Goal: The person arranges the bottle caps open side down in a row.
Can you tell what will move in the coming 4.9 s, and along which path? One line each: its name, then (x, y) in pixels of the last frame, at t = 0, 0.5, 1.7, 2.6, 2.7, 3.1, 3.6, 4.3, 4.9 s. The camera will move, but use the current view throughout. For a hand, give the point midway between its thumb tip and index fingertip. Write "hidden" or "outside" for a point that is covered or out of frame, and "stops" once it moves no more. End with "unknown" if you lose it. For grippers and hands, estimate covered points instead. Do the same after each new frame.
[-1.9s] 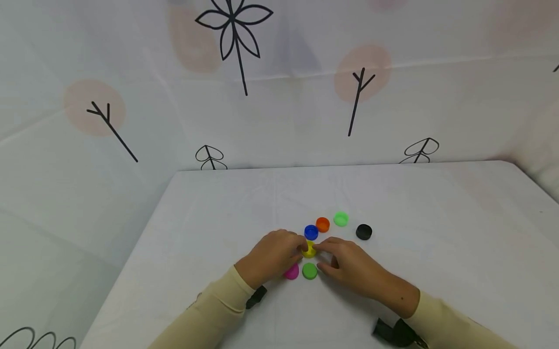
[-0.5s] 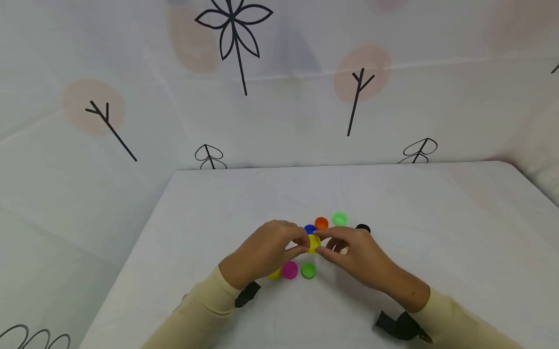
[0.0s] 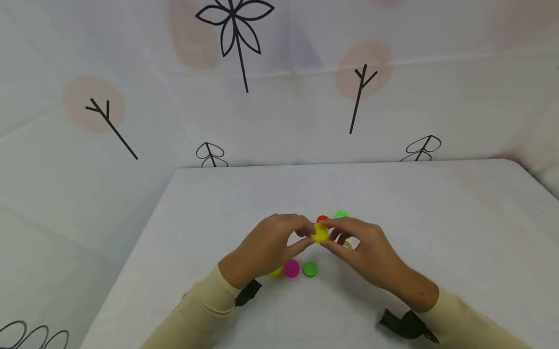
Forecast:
yellow bottle cap: (320, 233) (321, 228) (319, 235) (322, 233) (322, 233) (322, 238) (321, 248) (324, 263) (324, 268)
left hand: (322, 241) (325, 231) (326, 237) (326, 238) (326, 238) (325, 241) (325, 253) (328, 266) (327, 272)
right hand: (330, 238) (331, 232) (329, 233) (330, 237) (330, 237) (329, 243) (330, 253) (332, 268) (332, 273)

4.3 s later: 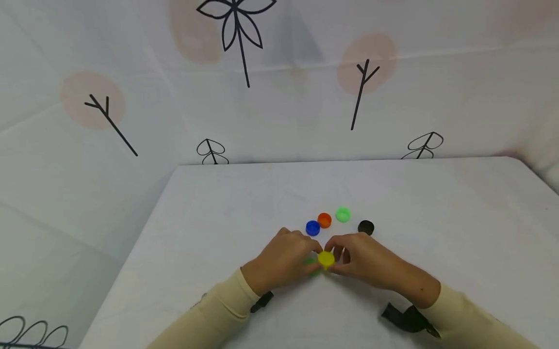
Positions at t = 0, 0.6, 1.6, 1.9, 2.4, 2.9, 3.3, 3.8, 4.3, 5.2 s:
left hand: (330, 263) (329, 269) (329, 266) (329, 266) (329, 267) (338, 256) (352, 240) (348, 247) (349, 251) (350, 239)
right hand: (334, 265) (334, 270) (334, 269) (334, 269) (338, 267) (350, 255) (360, 250) (356, 249) (356, 251) (354, 244)

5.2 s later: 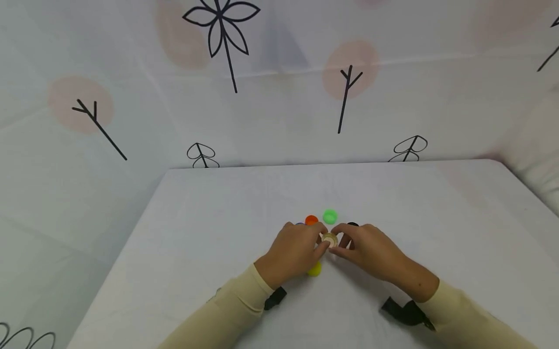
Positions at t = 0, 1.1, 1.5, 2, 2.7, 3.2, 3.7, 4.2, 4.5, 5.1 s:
white bottle cap: (329, 239) (329, 236) (327, 235) (329, 236) (328, 242) (329, 252) (330, 261) (329, 264) stops
left hand: (335, 241) (337, 239) (338, 237) (336, 238) (334, 247) (334, 256) (335, 265) (335, 269) (334, 270) (320, 231)
right hand: (340, 246) (335, 242) (333, 241) (334, 239) (336, 248) (338, 257) (340, 266) (339, 271) stops

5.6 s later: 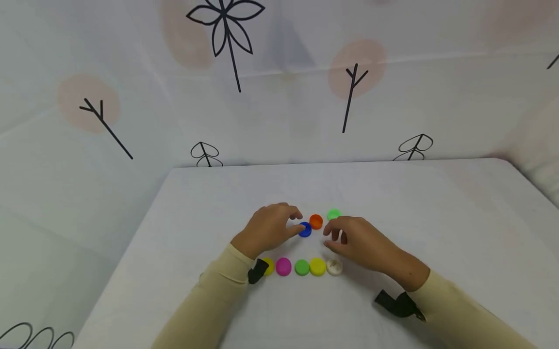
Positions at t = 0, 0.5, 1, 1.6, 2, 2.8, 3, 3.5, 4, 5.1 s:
blue bottle cap: (305, 229) (304, 229) (305, 229) (306, 230) (309, 233) (311, 234) (312, 231) (310, 227) (309, 222) (311, 218)
left hand: (311, 226) (310, 231) (310, 233) (313, 234) (315, 236) (319, 237) (318, 230) (316, 228) (317, 223) (320, 222)
right hand: (333, 244) (316, 235) (316, 239) (318, 236) (318, 237) (320, 237) (320, 234) (318, 230) (318, 226) (317, 220)

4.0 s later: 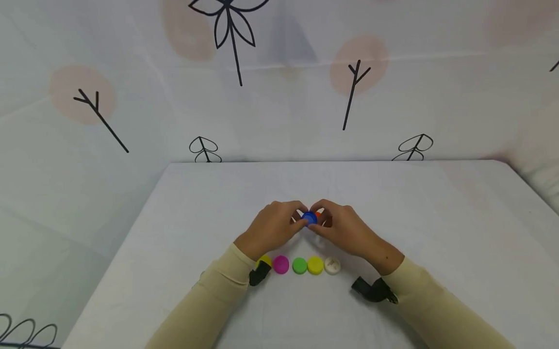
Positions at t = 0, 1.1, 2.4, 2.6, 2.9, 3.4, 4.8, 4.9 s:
blue bottle cap: (309, 219) (311, 215) (313, 210) (315, 213) (323, 219) (340, 234) (350, 261) (350, 262)
left hand: (317, 220) (321, 219) (321, 215) (323, 218) (330, 224) (344, 239) (356, 264) (356, 265)
right hand: (318, 223) (317, 218) (321, 211) (323, 215) (332, 223) (348, 238) (358, 264) (359, 264)

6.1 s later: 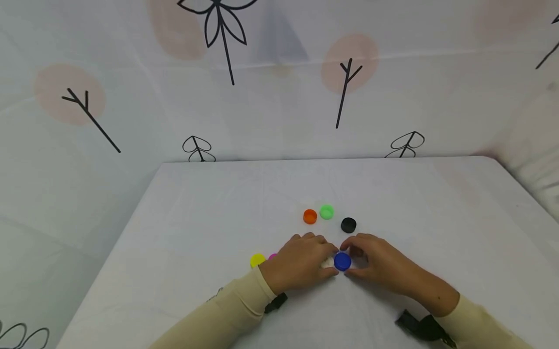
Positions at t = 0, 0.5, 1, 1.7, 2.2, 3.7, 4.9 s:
black bottle cap: (348, 225) (348, 225) (349, 225) (348, 231) (346, 232) (346, 212) (351, 210)
left hand: (347, 264) (348, 242) (355, 227) (352, 232) (351, 234) (355, 211) (360, 213)
right hand: (350, 264) (361, 239) (358, 227) (357, 234) (357, 235) (358, 214) (363, 209)

